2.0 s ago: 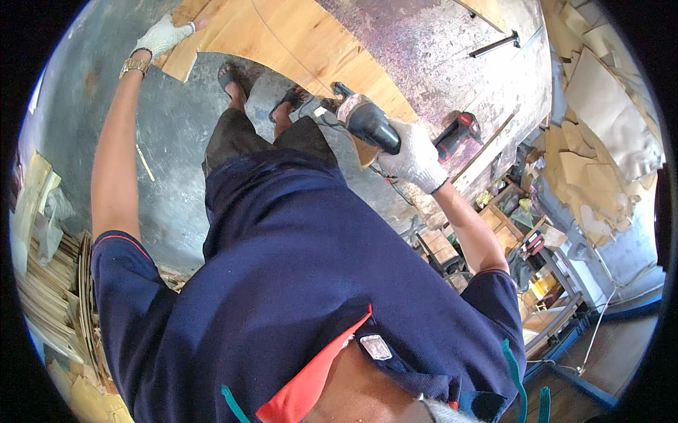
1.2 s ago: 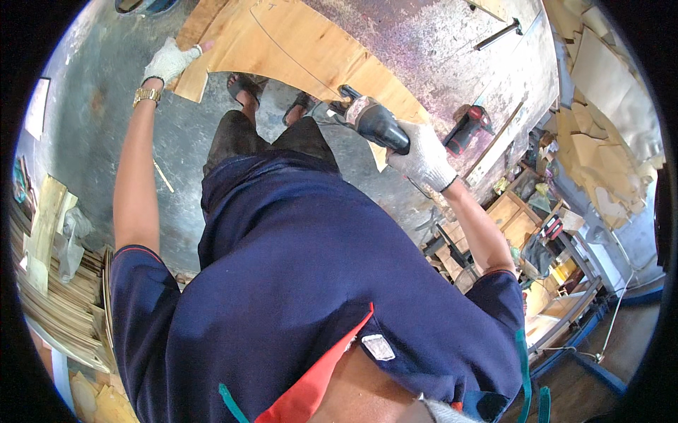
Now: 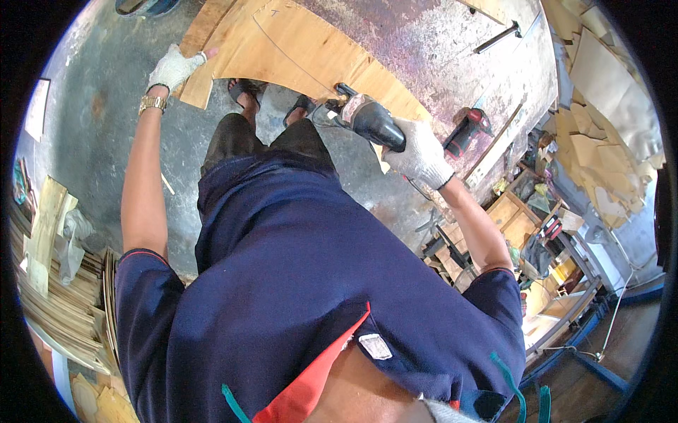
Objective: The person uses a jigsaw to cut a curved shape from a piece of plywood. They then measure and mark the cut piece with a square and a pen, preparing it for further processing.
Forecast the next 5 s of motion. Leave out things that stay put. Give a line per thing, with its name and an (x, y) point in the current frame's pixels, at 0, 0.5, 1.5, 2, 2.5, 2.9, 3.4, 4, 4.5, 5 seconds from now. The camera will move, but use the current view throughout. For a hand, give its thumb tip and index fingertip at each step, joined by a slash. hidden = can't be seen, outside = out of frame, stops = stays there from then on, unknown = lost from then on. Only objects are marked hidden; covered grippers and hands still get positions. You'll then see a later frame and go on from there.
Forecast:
blue and black jigsaw: (371, 119) (369, 117) (363, 111) (362, 110) (361, 107) (359, 105) (354, 104) (352, 101) (350, 100) (347, 97)
left hand: (213, 55)/(177, 49) (215, 54)/(175, 48) (217, 56)/(179, 52) (218, 58)/(178, 53) (220, 59)/(180, 56) (221, 60)/(177, 54) (221, 63)/(179, 60) (223, 65)/(181, 65) stops
right hand: (386, 150)/(390, 137) (384, 148)/(386, 133) (380, 141)/(381, 127) (377, 140)/(378, 123) (377, 136)/(378, 121) (375, 135)/(371, 116) (371, 133)/(371, 116) (368, 131)/(370, 115) (366, 128)/(365, 112) (365, 123)/(366, 109)

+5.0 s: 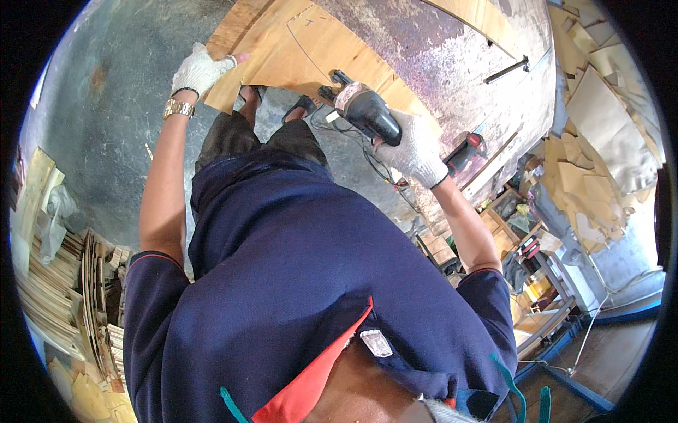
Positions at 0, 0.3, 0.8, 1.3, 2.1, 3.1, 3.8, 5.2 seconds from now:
blue and black jigsaw: (367, 111) (365, 109) (364, 105) (361, 103) (358, 97) (353, 92) (349, 88) (340, 81)
left hand: (246, 59)/(200, 52) (246, 61)/(200, 51) (247, 60)/(204, 54) (249, 63)/(204, 54) (250, 65)/(209, 58) (253, 67)/(205, 56) (255, 70)/(210, 64) (248, 80)/(214, 71)
right hand: (380, 139)/(382, 125) (379, 139)/(380, 124) (376, 135)/(379, 122) (373, 135)/(375, 117) (371, 128)/(374, 112) (366, 123)/(371, 110) (360, 118)/(363, 107) (350, 113)/(352, 97)

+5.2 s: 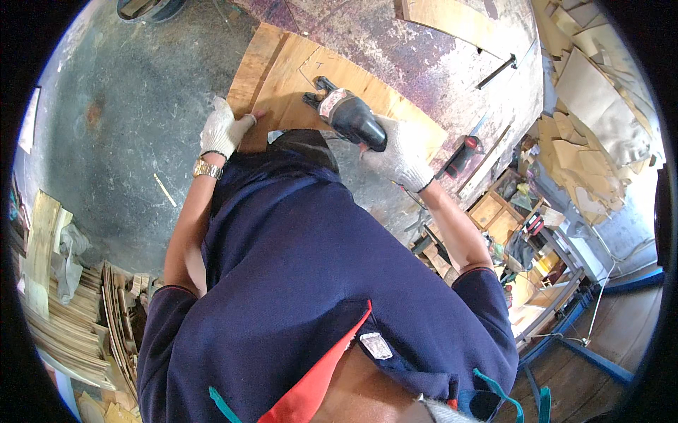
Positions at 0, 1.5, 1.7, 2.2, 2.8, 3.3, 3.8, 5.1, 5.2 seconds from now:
blue and black jigsaw: (352, 116) (344, 109) (343, 108) (340, 105) (338, 101) (333, 97) (329, 92) (402, 154) (413, 166)
large plywood sheet: (295, 85) (291, 85) (291, 85) (289, 84) (288, 85) (285, 81) (282, 81) (263, 77) (270, 75)
left hand: (259, 115)/(223, 107) (275, 89)/(255, 79) (275, 90)/(254, 79) (276, 90)/(257, 78) (273, 91)/(256, 79) (273, 92)/(260, 79) (270, 91)/(262, 77) (243, 74)/(236, 62) (243, 73)/(235, 59)
right hand: (365, 146)/(363, 129) (359, 141)/(358, 126) (357, 140)/(357, 126) (352, 136)/(352, 123) (349, 135)/(351, 122) (344, 134)/(347, 119) (341, 130)/(345, 115) (383, 183)/(385, 155) (394, 193)/(396, 165)

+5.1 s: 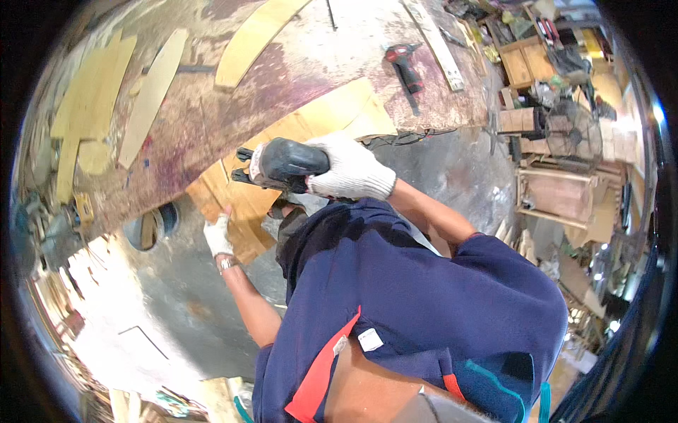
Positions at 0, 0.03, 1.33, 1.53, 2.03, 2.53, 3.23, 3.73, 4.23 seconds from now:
blue and black jigsaw: (284, 164) (299, 159) (453, 110) stops
large plywood sheet: (244, 196) (244, 191) (444, 104) (444, 135) (462, 163) (526, 75) hidden hidden hidden
curved plywood piece: hidden hidden hidden (293, 120) (293, 120) (293, 120) (293, 120) (291, 128) (307, 61)
left hand: (231, 208)/(223, 205) (228, 208)/(219, 205) (348, 94)/(332, 89) (430, 102)/(422, 92) (500, 147)/(509, 125) (478, 131)/(478, 108) (328, 223)/(313, 229) (279, 260)/(268, 263) (274, 246)/(259, 251)
right hand: (305, 186)/(296, 168) (320, 182)/(311, 163) (513, 142)/(496, 131) (498, 196)/(489, 190) (431, 245)/(416, 237) (518, 108)/(507, 106) (348, 143)/(340, 117) (315, 143)/(290, 110) (300, 48)/(305, 46)

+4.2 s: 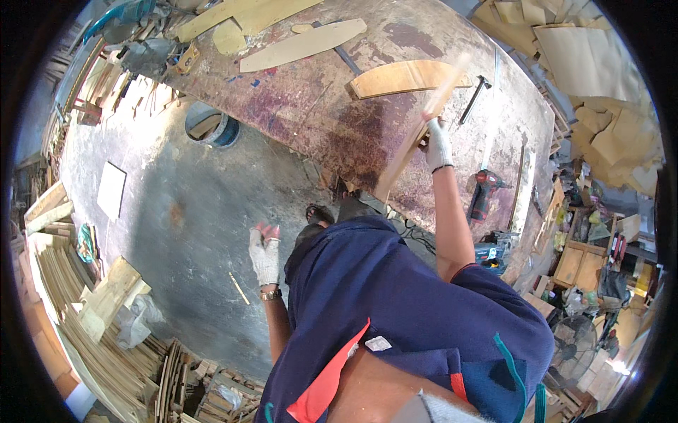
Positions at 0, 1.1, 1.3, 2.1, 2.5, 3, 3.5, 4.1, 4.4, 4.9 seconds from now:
curved plywood piece: (422, 129) (377, 160) (370, 165) (370, 160) (367, 158) (373, 160) (381, 139) stops
beige curved template: (303, 44) (303, 44) (303, 44) (309, 41) (257, 46) stops
combination square: (343, 55) (343, 55) (343, 55) (343, 55) (343, 55) (338, 45) (348, 88) (343, 158) (345, 157) (347, 145)
left hand: (277, 229)/(263, 222) (296, 166)/(284, 158) (292, 133)/(282, 126) (294, 47)/(281, 43) (306, 40)/(300, 45) (334, 27)/(327, 31) (338, 85)/(343, 82) (332, 165)/(325, 163) (329, 169)/(322, 165) (333, 161)/(330, 156)
right hand: (425, 115)/(430, 118) (393, 177)/(388, 144) (384, 184)/(392, 148) (358, 165)/(384, 152) (355, 161)/(379, 147) (360, 174)/(387, 168) (374, 127)/(397, 118) (338, 166)/(338, 178) (340, 167)/(347, 173) (342, 163)/(348, 168)

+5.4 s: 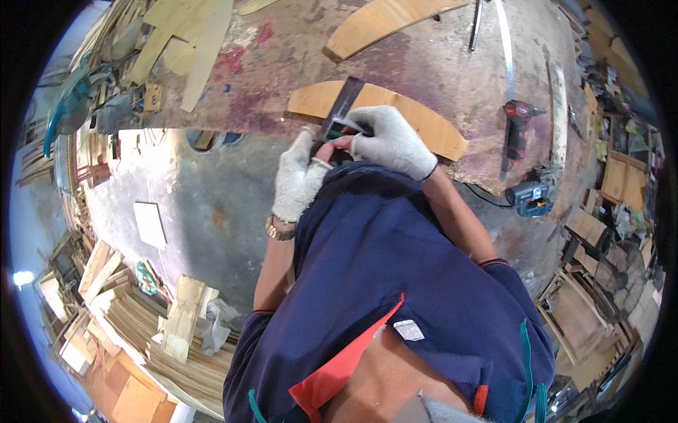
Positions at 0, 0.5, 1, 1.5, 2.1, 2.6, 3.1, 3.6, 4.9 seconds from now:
combination square: (337, 121) (331, 136) (346, 116) (331, 117) (336, 125) (338, 123) stops
left hand: (326, 147)/(322, 137) (278, 148)/(273, 143) (324, 141)/(326, 140) (325, 142)/(320, 153) (327, 138)/(327, 127) stops
right hand: (337, 147)/(343, 137) (340, 178)/(343, 145) (341, 148)/(350, 143) (344, 131)/(345, 130) (345, 142)/(347, 141) stops

